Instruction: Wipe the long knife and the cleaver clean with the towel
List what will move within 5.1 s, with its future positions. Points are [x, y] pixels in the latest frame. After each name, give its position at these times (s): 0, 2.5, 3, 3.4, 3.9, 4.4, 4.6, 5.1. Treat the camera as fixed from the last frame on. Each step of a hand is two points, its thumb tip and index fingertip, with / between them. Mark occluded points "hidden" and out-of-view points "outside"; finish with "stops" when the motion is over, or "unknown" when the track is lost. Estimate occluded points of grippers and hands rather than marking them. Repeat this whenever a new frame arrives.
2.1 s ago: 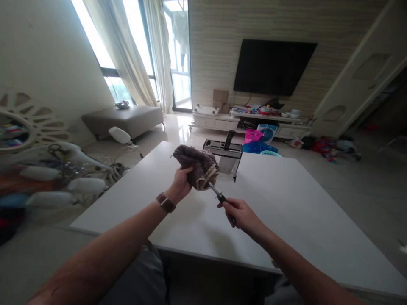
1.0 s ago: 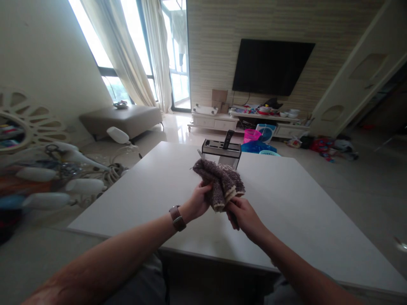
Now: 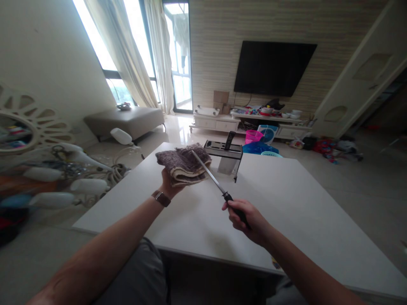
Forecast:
brown fuzzy towel: hidden hidden [212, 205] [227, 204] [241, 215] stops
long thin knife with black handle: [218, 185] [269, 201] [261, 200] stops
steel cleaver with black handle: [226, 161] [226, 161] [226, 161] [226, 161] [226, 161] [226, 161] [222, 159] [227, 145]
right hand: [227, 201]/[224, 209] [270, 211]/[272, 212] [240, 201]/[231, 203] [242, 199]/[242, 195] [254, 210]/[258, 202] [235, 158]/[243, 148] [226, 143]/[229, 129] [232, 119]/[236, 111]

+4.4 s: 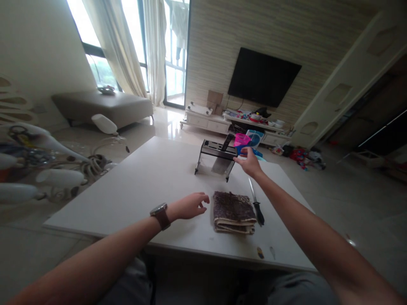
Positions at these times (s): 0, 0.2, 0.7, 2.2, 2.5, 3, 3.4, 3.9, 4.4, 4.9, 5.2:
brown fuzzy towel: [233, 212] [233, 212] [233, 212] [233, 212] [234, 214] [231, 217] [237, 207] [246, 189] [238, 195] [258, 185] [250, 187]
steel cleaver with black handle: [222, 160] [222, 160] [230, 146] [209, 161] [207, 161] [211, 164] [218, 172] [224, 169] [238, 171] [232, 176] [224, 171]
left hand: [206, 209]/[210, 205] [202, 207]/[207, 204] [201, 211]/[207, 207] [205, 194]/[200, 193] [199, 188]/[194, 188] [201, 191]/[195, 192] [207, 198]/[202, 201] [218, 198]/[211, 203] [224, 208]/[219, 211] [222, 200]/[214, 205] [221, 199]/[212, 202]
right hand: [233, 159]/[240, 151] [225, 144]/[228, 131] [233, 122]/[237, 116] [244, 196]/[242, 192] [243, 208]/[240, 200] [245, 212]/[243, 207] [246, 198]/[241, 196] [263, 179]/[254, 179] [239, 197]/[236, 188] [255, 180]/[256, 176] [250, 185]/[249, 181]

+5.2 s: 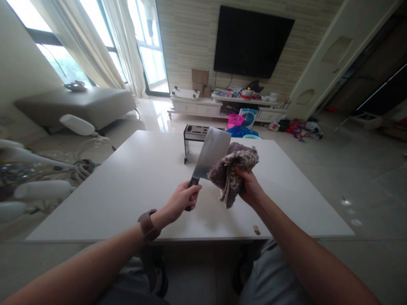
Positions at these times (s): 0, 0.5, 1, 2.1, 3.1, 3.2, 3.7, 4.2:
brown fuzzy towel: [233, 169] [224, 180] [226, 177] [237, 176] [245, 169] [246, 169] [244, 171] [241, 173]
steel cleaver with black handle: [209, 156] [219, 154] [229, 150] [207, 192] [210, 183] [211, 180] [208, 179] [207, 181]
left hand: [204, 187]/[196, 191] [205, 191]/[198, 195] [206, 192]/[201, 198] [191, 200]/[182, 204] [188, 188]/[181, 191] [189, 188]/[180, 191] [185, 185]/[179, 187] [185, 186]/[179, 187]
right hand: [234, 167]/[234, 162] [228, 171]/[224, 169] [226, 178]/[228, 168] [236, 182]/[235, 170] unknown

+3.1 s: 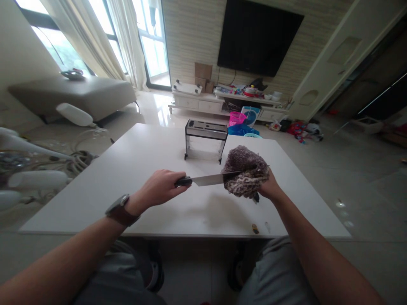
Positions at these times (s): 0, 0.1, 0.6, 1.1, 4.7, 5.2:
brown fuzzy towel: [249, 168] [250, 167] [247, 169] [244, 171] hidden [234, 177]
steel cleaver with black handle: [211, 180] [212, 177] [210, 176] [208, 178] [208, 182] [224, 156]
left hand: [189, 184]/[181, 187] [190, 184]/[181, 187] [186, 181]/[179, 183] [185, 182]/[180, 183] [189, 188]/[182, 190] [204, 184]/[197, 194]

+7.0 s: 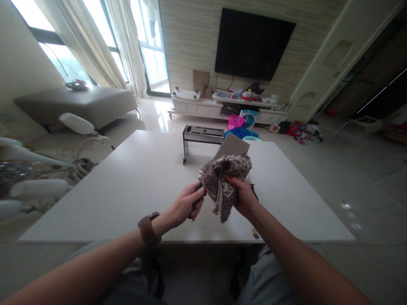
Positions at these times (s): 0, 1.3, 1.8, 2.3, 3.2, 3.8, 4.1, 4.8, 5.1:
brown fuzzy towel: [224, 181] [255, 164] [237, 179] [238, 179] [245, 166] [233, 172] [251, 163] [250, 165] [238, 182]
steel cleaver with black handle: [228, 150] [221, 174] [207, 193] [207, 194] [213, 179] [218, 166] [219, 170] [215, 186] [208, 195]
left hand: [207, 187]/[202, 195] [205, 191]/[199, 198] [192, 197]/[186, 201] [193, 198]/[185, 202] [194, 188]/[188, 194] [203, 186]/[198, 193] [203, 186]/[197, 192] [195, 196]/[188, 201] [193, 200]/[187, 205]
right hand: [226, 175]/[225, 169] [251, 160]/[252, 156] [237, 183]/[235, 172] [237, 182]/[235, 171] [244, 164]/[244, 159] [232, 169]/[236, 162] [248, 159]/[248, 156] [247, 167]/[249, 158] [236, 188]/[234, 177]

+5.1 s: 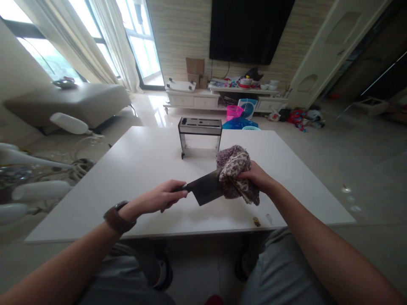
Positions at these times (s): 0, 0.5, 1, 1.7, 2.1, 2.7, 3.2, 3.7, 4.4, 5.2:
brown fuzzy towel: [237, 172] [237, 171] [241, 160] [223, 170] [219, 173] [222, 170] [219, 173] [235, 164] [268, 145] [239, 158]
steel cleaver with black handle: [207, 187] [207, 187] [209, 180] [223, 145] [220, 144] [216, 144] [216, 144] [215, 164] [221, 168] [209, 131]
left hand: [191, 193]/[186, 198] [192, 192]/[187, 198] [192, 189]/[186, 194] [204, 178]/[198, 186] [202, 177]/[197, 185] [198, 173]/[194, 182] [200, 173]/[195, 182] [202, 182]/[198, 190] [194, 177]/[190, 198] [201, 174]/[197, 178]
right hand: [235, 179]/[232, 168] [236, 175]/[235, 165] [240, 162]/[240, 154] [220, 168]/[223, 159] [216, 169]/[218, 161] [215, 172]/[221, 161] [212, 176]/[217, 164] [232, 160]/[236, 154] [263, 142]/[265, 137] [245, 158]/[240, 154]

